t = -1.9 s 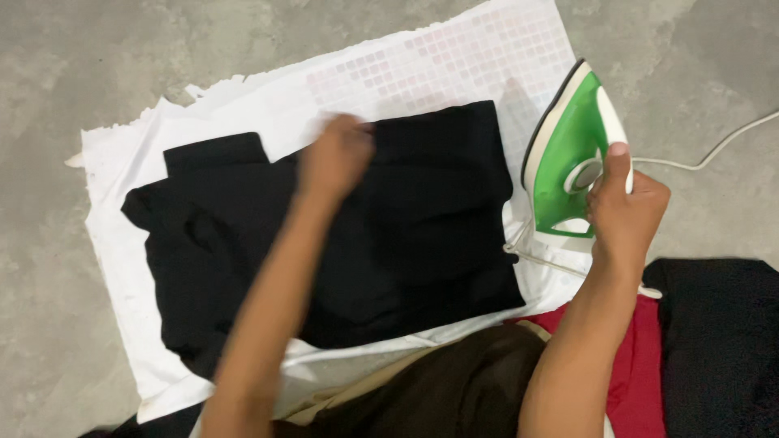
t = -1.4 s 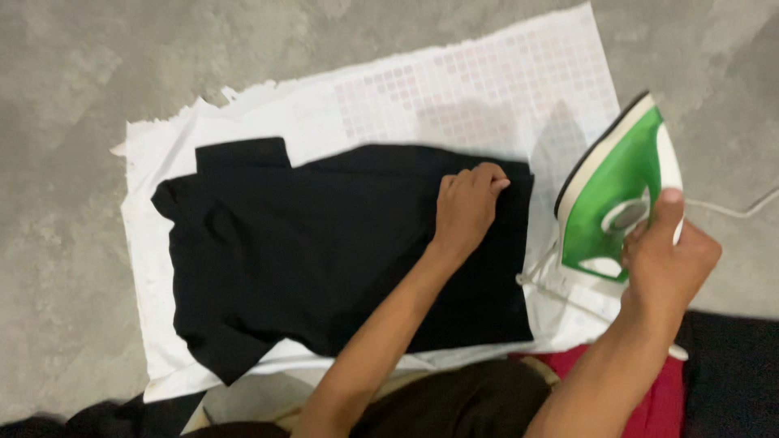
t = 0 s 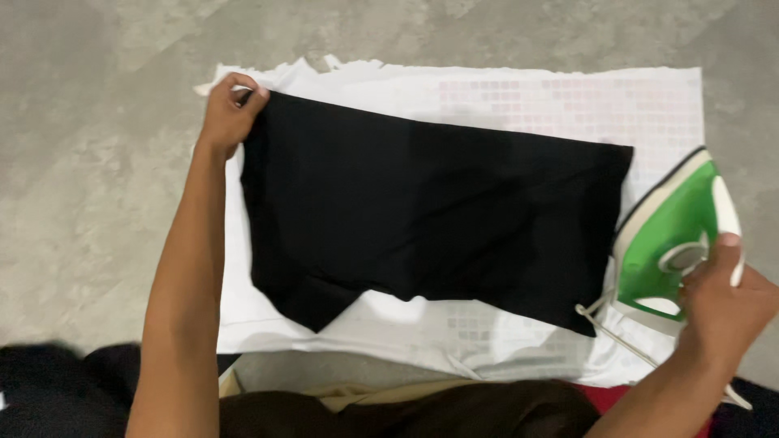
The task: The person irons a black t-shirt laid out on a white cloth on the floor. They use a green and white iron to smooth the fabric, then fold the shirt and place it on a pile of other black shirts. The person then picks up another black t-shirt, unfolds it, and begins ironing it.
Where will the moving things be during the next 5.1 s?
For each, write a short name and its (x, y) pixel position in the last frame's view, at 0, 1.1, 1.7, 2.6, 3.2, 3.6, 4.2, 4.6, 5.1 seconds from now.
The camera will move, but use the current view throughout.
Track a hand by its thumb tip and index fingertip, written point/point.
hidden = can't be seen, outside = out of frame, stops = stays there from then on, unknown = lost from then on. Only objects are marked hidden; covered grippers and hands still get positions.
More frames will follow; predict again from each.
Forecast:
green and white iron: (676, 237) (674, 234) (595, 243) (577, 240) (548, 257) (410, 269) (282, 296) (276, 262) (270, 262)
black t-shirt: (426, 213) (429, 196) (434, 196) (435, 195) (426, 201) (419, 207) (401, 219) (413, 205) (413, 205)
left hand: (267, 89)/(256, 92) (530, 170)/(531, 143) (277, 219)/(251, 190) (274, 160)/(259, 147) (286, 279)/(287, 271) (268, 295)/(265, 266) (231, 324)/(223, 306) (255, 310)/(244, 273) (253, 323)/(245, 276)
right hand: (729, 238)/(691, 274) (725, 236)/(688, 270) (630, 221)/(623, 268) (608, 219)/(607, 274) (580, 240)/(613, 306) (420, 261)/(443, 283) (256, 289)/(306, 285) (243, 242)/(295, 243) (237, 239)/(290, 241)

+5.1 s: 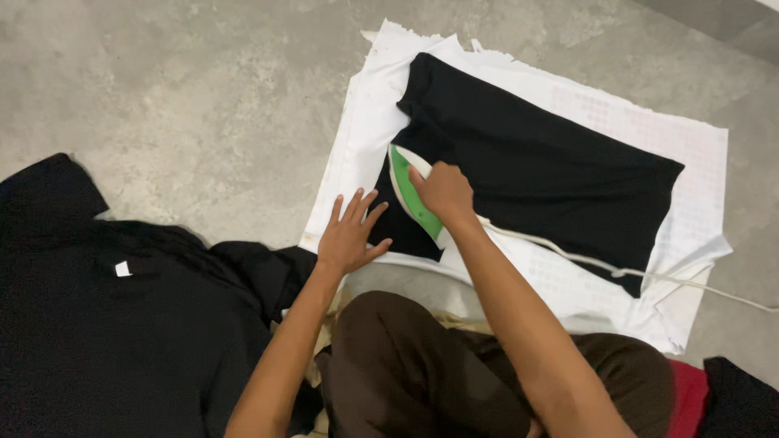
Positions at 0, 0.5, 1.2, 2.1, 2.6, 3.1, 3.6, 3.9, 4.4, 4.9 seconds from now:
green and white iron: (421, 195) (426, 203) (422, 230) (437, 252) (417, 199) (419, 196) (427, 200) (448, 238) (655, 255) (694, 262)
black t-shirt: (529, 176) (529, 176) (529, 176) (529, 176) (529, 176) (529, 176) (529, 176) (529, 176) (537, 181) (552, 186)
left hand: (393, 243)/(386, 204) (393, 243)/(376, 201) (377, 272)/(362, 188) (374, 270)/(387, 235) (376, 266)/(378, 253) (373, 265)/(381, 251) (373, 265)/(380, 252) (365, 255)/(371, 249) (365, 247)/(370, 239) (376, 274)/(384, 272)
right hand: (407, 168)/(435, 183) (412, 181)/(435, 203) (400, 233)/(431, 226) (417, 243)/(450, 241) (397, 174)/(428, 186) (399, 176)/(422, 187) (403, 182)/(424, 191) (435, 233)/(454, 232) (656, 239)/(667, 263) (705, 244)/(703, 274)

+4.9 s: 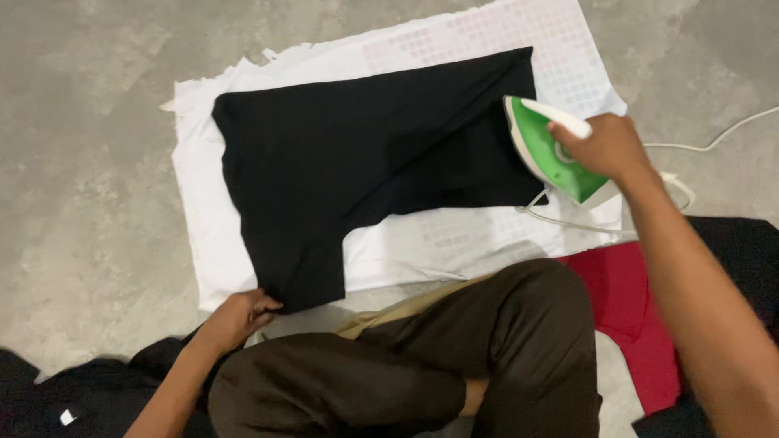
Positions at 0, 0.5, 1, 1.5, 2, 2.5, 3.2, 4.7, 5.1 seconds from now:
green and white iron: (556, 148) (638, 68) (550, 128) (347, 210) (272, 210) (273, 210) (400, 173) (461, 169) (370, 198)
black t-shirt: (377, 152) (373, 151) (377, 161) (355, 160) stops
left hand: (273, 315)/(283, 308) (474, 209)/(492, 193) (523, 220)/(529, 213) (260, 273)/(213, 194) (253, 261)/(195, 188) (253, 267)/(212, 185) (284, 239)/(232, 175) (289, 250)/(238, 187) (290, 250)/(241, 187)
right hand: (552, 127)/(576, 154) (631, 48)/(680, 66) (543, 131)/(575, 128) (323, 223)/(360, 203) (241, 221)/(285, 199) (240, 213)/(274, 201) (375, 170)/(409, 168) (444, 167)/(482, 174) (340, 206)/(379, 200)

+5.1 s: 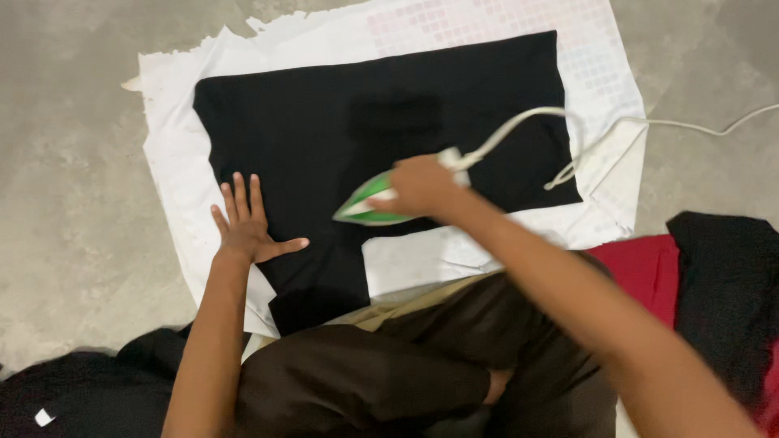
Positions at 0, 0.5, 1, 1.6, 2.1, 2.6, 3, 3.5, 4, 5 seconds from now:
green and white iron: (397, 195) (540, 181) (406, 188) (427, 171) (475, 143) (396, 175) (544, 148) (477, 174) (549, 186) (602, 119)
black t-shirt: (377, 148) (377, 148) (377, 148) (377, 148) (377, 148) (377, 148) (377, 148) (377, 148) (377, 148) (388, 161)
right hand: (367, 204)/(405, 197) (528, 185)/(557, 180) (372, 196)/(409, 192) (402, 184)/(443, 174) (455, 120)/(494, 136) (362, 179)/(401, 173) (528, 124)/(564, 141) (452, 178)/(488, 174) (534, 193)/(563, 183) (633, 87)/(628, 140)

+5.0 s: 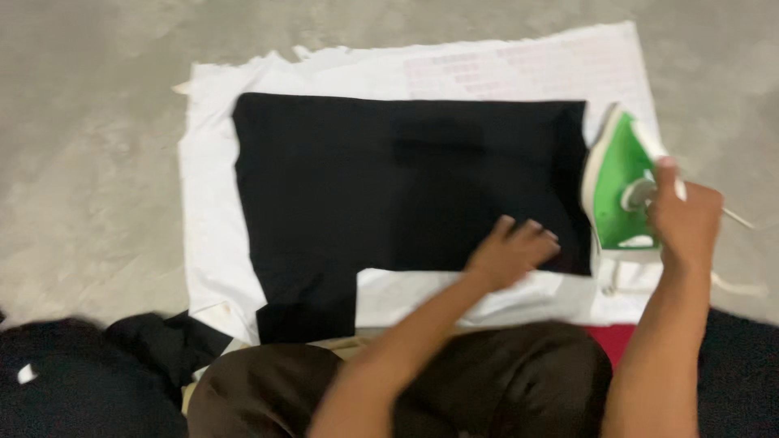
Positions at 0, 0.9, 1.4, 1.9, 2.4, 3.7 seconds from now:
green and white iron: (629, 185) (628, 188) (583, 173) (617, 180) (615, 163) (645, 171)
black t-shirt: (408, 189) (414, 205) (419, 207) (404, 212) (404, 185) (414, 192)
left hand: (530, 269)/(556, 247) (269, 147)/(267, 144) (296, 136)/(275, 102) (264, 80)/(269, 83) (489, 71)/(495, 49) (535, 140)/(532, 143)
right hand: (665, 159)/(654, 210) (653, 199)/(655, 185) (628, 146)/(612, 183) (667, 165)/(641, 209) (662, 158)/(636, 201) (693, 169)/(653, 203)

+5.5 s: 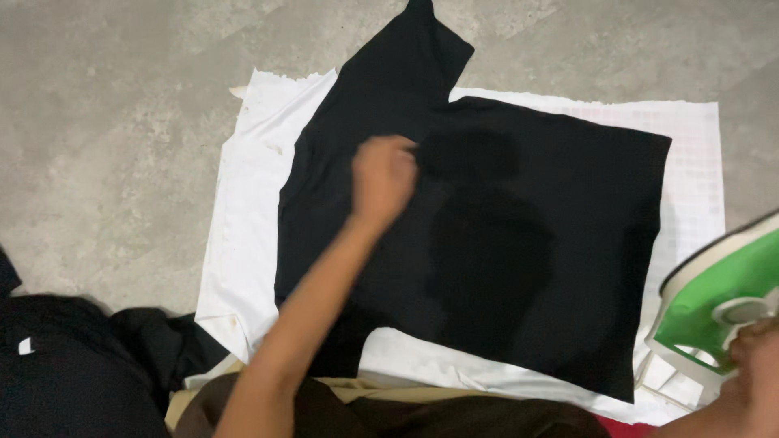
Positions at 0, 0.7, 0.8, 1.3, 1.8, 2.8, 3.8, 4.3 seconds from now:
green and white iron: (721, 304) (378, 229) (370, 206) (369, 151) (564, 202) (578, 186) (431, 218) (523, 266)
black t-shirt: (469, 231) (430, 206) stops
left hand: (413, 162)/(420, 157) (317, 179)/(314, 144) (316, 177)/(311, 141) (323, 180)/(311, 142) (324, 182)/(313, 144) (324, 182)/(326, 147) (324, 181)/(326, 147) (320, 177)/(323, 143)
right hand: (747, 330)/(753, 313) (360, 211)/(398, 219) (354, 185)/(392, 196) (352, 126)/(389, 138) (551, 171)/(583, 195) (556, 161)/(584, 180) (396, 221)/(433, 229) (497, 271)/(532, 272)

